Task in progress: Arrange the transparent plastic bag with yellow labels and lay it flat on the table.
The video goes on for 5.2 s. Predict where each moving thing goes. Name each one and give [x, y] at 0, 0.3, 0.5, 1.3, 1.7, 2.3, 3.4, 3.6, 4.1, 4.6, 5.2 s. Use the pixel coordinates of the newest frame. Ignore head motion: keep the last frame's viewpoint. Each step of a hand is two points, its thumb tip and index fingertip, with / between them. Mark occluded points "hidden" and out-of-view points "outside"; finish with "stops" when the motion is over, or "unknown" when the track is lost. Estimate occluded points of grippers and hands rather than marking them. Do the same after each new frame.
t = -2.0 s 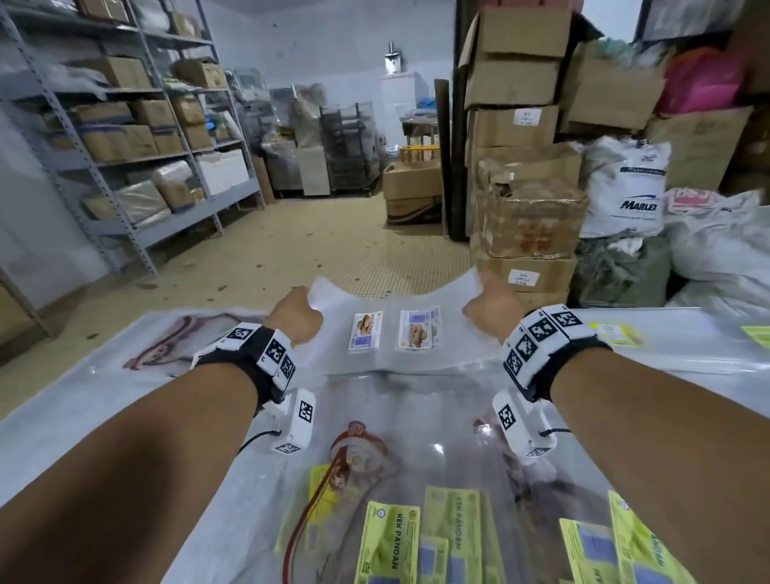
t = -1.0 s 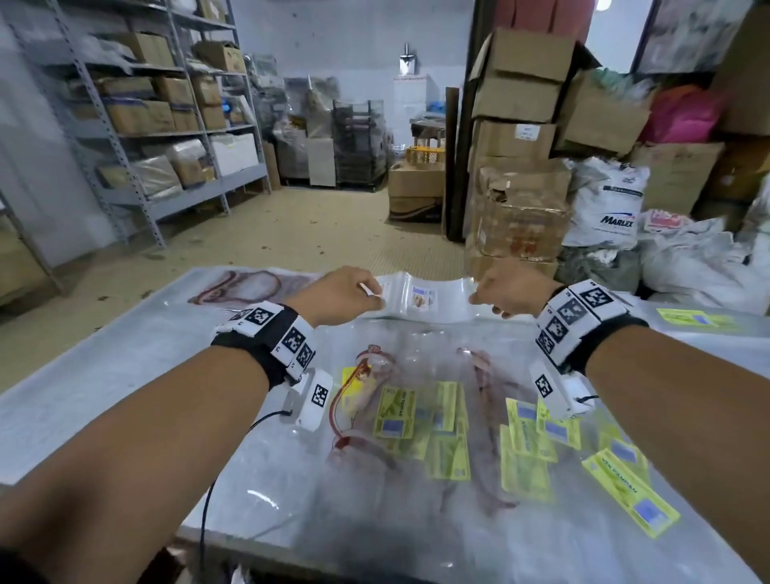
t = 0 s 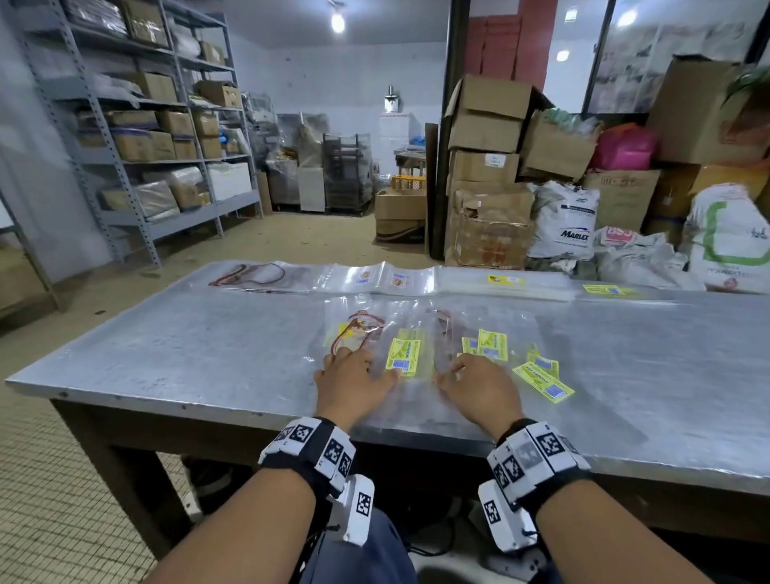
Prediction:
stack of clear bags with yellow labels: [407, 353] [401, 355] [405, 355] [407, 327] [433, 309] [450, 311] [673, 362] [674, 364] [669, 368] stops
clear bag with yellow label: [543, 379] [543, 379] [543, 379] [543, 379] [543, 379] [543, 379] [529, 380] [516, 374] [528, 383] stops
left hand: [398, 370]/[375, 364] [402, 370]/[375, 368] [402, 369]/[376, 362] [397, 339]/[381, 343] [418, 321]/[416, 315] [441, 324]/[440, 322] [561, 411]/[562, 377] [566, 366]/[557, 353] [560, 368]/[527, 355] [568, 376]/[557, 347] [581, 373]/[560, 335]
right hand: [437, 372]/[451, 379] [429, 367]/[443, 373] [437, 372]/[444, 378] [442, 358]/[439, 351] [465, 314]/[457, 318] [475, 327]/[472, 328] [701, 374]/[707, 379] stops

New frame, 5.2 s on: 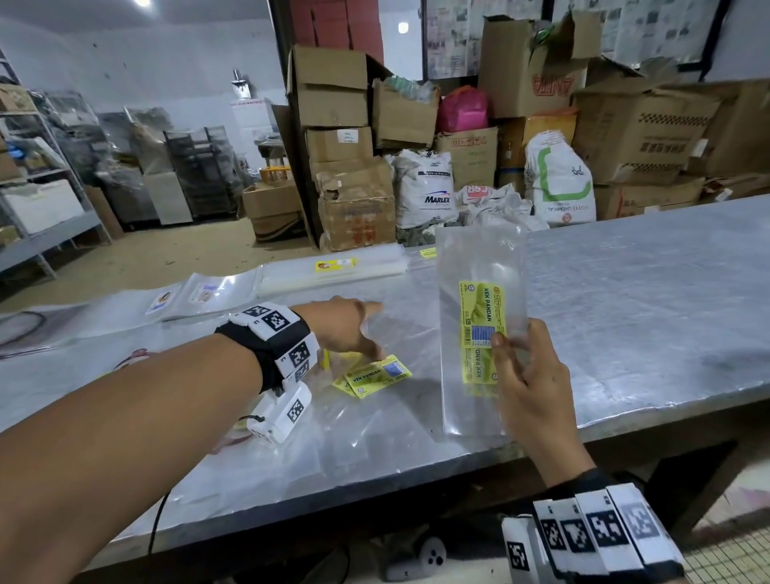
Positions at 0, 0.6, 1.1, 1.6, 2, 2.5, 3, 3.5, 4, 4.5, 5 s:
stack of clear bags with yellow labels: [482, 331] [481, 332] [481, 329] [467, 330] [474, 234] [460, 310] [462, 310] [458, 306] [445, 307] [426, 325] [423, 331]
clear bag with yellow label: [375, 376] [371, 376] [376, 303] hidden hidden hidden hidden hidden hidden hidden hidden
clear bag with yellow label: [274, 346] [274, 346] [274, 346] [274, 346] [274, 346] [274, 346] [274, 346] [274, 346] [274, 346] [275, 345] [314, 352]
left hand: [393, 361]/[381, 316] [378, 364]/[349, 355] [355, 275]/[364, 281] [426, 299]/[435, 297] [428, 238]/[444, 244] [432, 310]/[439, 311] [432, 305]/[430, 300] [436, 308]/[436, 298] [414, 317]/[407, 304] [281, 374]/[253, 368] [286, 387]/[292, 341]
right hand: [495, 337]/[498, 340] [494, 336]/[499, 341] [497, 332]/[500, 335] [506, 322]/[489, 326] [493, 254]/[495, 258] [482, 315]/[479, 319] [484, 324]/[480, 324] [477, 315]/[477, 311] [460, 320]/[461, 315] [441, 333]/[443, 335] [441, 338]/[445, 337]

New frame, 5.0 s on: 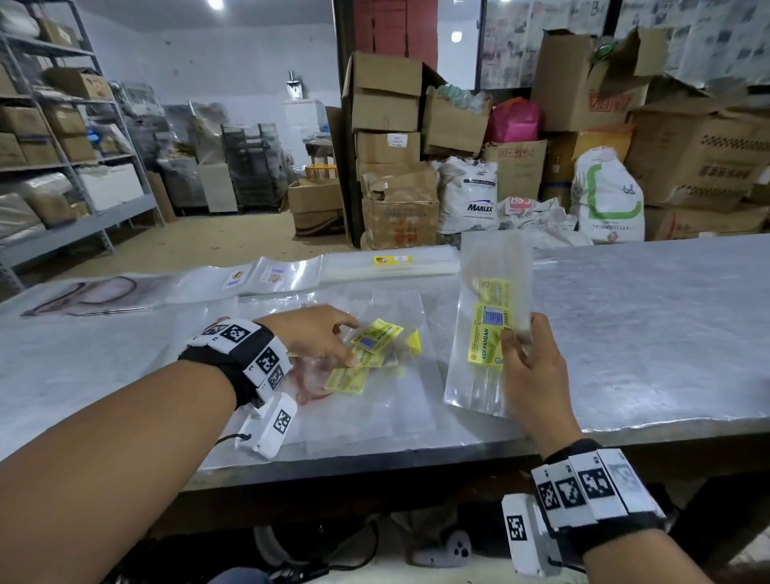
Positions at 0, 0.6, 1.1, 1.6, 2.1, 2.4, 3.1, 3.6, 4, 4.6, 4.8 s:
stack of clear bags with yellow labels: [490, 324] [488, 324] [495, 321] [492, 318] [494, 323] [494, 323] [494, 322] [509, 316] [516, 305] [548, 317] [549, 315]
clear bag with yellow label: [377, 336] [372, 315] [442, 254] hidden hidden hidden hidden hidden hidden hidden hidden
clear bag with yellow label: [353, 373] [353, 373] [353, 373] [353, 373] [364, 359] [361, 354] [370, 307] [448, 292] hidden hidden hidden
left hand: [357, 362]/[359, 323] [334, 338]/[340, 326] [408, 301]/[405, 294] [476, 336]/[467, 323] [373, 368]/[340, 352] [362, 370]/[337, 354] [357, 315]/[355, 306] [440, 298]/[441, 287] [502, 317]/[499, 291] [522, 326]/[515, 315] [515, 328]/[518, 326]
right hand: [507, 331]/[510, 331] [503, 330]/[506, 330] [509, 328]/[509, 330] [499, 315]/[500, 319] [503, 327]/[513, 330] [503, 327]/[512, 330] [502, 327]/[507, 326] [513, 312]/[516, 306] [540, 303]/[539, 307] [568, 326]/[568, 324] [567, 331]/[567, 332]

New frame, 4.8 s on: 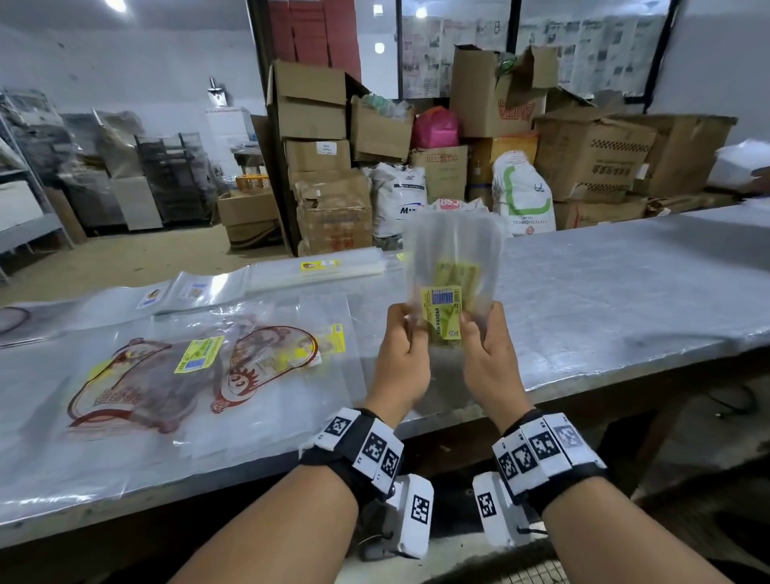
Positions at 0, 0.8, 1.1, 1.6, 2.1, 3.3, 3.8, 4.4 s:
stack of clear bags with yellow labels: [448, 301] [449, 299] [445, 300] [435, 296] [393, 306] [390, 311] [395, 308] [394, 305]
clear bag with yellow label: [200, 354] [200, 354] [200, 354] [200, 354] [200, 354] [221, 315] [314, 256] hidden
left hand: [420, 316]/[423, 314] [423, 322]/[424, 314] [423, 320]/[421, 309] [416, 319]/[411, 304] [344, 313]/[342, 320] [197, 321]/[201, 314] [300, 275]/[287, 265] [383, 316]/[373, 302]
right hand: [464, 314]/[463, 315] [465, 319]/[462, 315] [461, 319]/[462, 308] [445, 311]/[449, 298] [407, 321]/[408, 311] [402, 322]/[409, 311] [407, 321]/[411, 310] [420, 311]/[408, 311]

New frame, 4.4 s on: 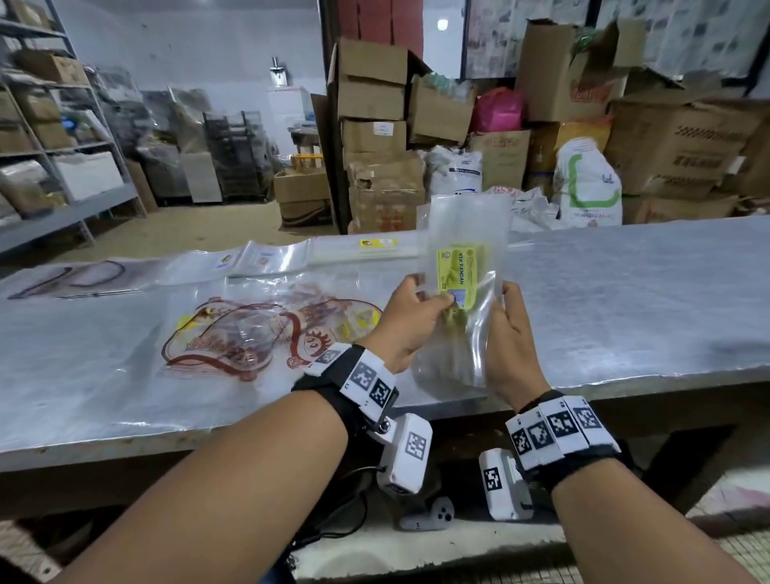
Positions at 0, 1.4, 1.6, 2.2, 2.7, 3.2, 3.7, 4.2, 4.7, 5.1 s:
stack of clear bags with yellow labels: [461, 284] [490, 277] [488, 278] [446, 294] [440, 255] [442, 276] [408, 259] [413, 250] [488, 200] [506, 177]
left hand: [448, 294]/[438, 281] [458, 296]/[462, 288] [448, 290]/[461, 278] [410, 291]/[418, 282] [432, 237]/[429, 225] [409, 234]/[397, 168] [353, 240]/[350, 224] [343, 247]/[343, 234] [426, 201]/[417, 192] [457, 179]/[453, 164]
right hand: [489, 293]/[476, 292] [509, 286]/[510, 285] [523, 257]/[531, 251] [503, 263]/[497, 270] [467, 249]/[491, 221] [468, 275]/[472, 277] [473, 261]/[485, 246] [486, 251]/[484, 248] [554, 198]/[557, 191] [561, 170]/[574, 158]

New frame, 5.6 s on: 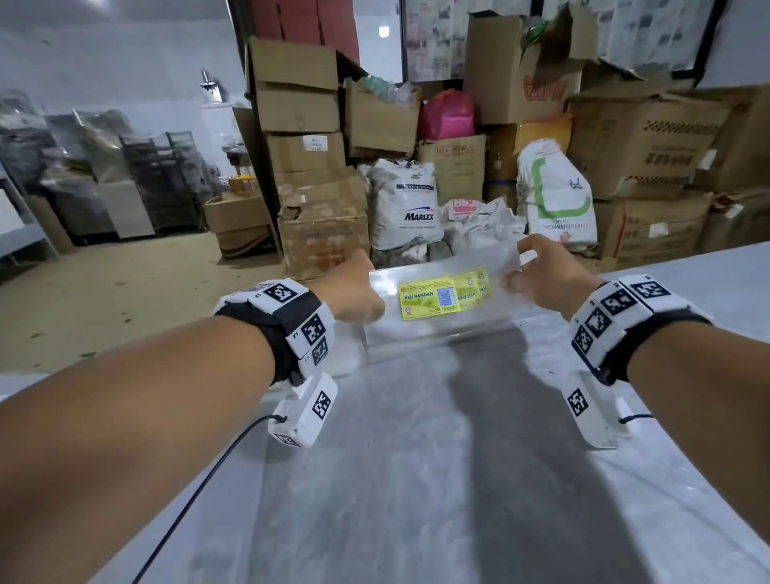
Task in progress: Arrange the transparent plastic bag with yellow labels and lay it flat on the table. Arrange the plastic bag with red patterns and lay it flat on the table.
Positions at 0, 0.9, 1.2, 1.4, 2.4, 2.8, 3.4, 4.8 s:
stack of clear bags with yellow labels: [443, 295] [445, 323] [440, 322] [425, 336] stops
left hand: [380, 310]/[366, 275] [396, 366]/[402, 332] [389, 349]/[394, 320] [345, 372]/[343, 338] unknown
right hand: [502, 283]/[506, 259] [494, 343]/[481, 315] [490, 335]/[480, 305] [452, 347]/[453, 322] outside outside outside outside

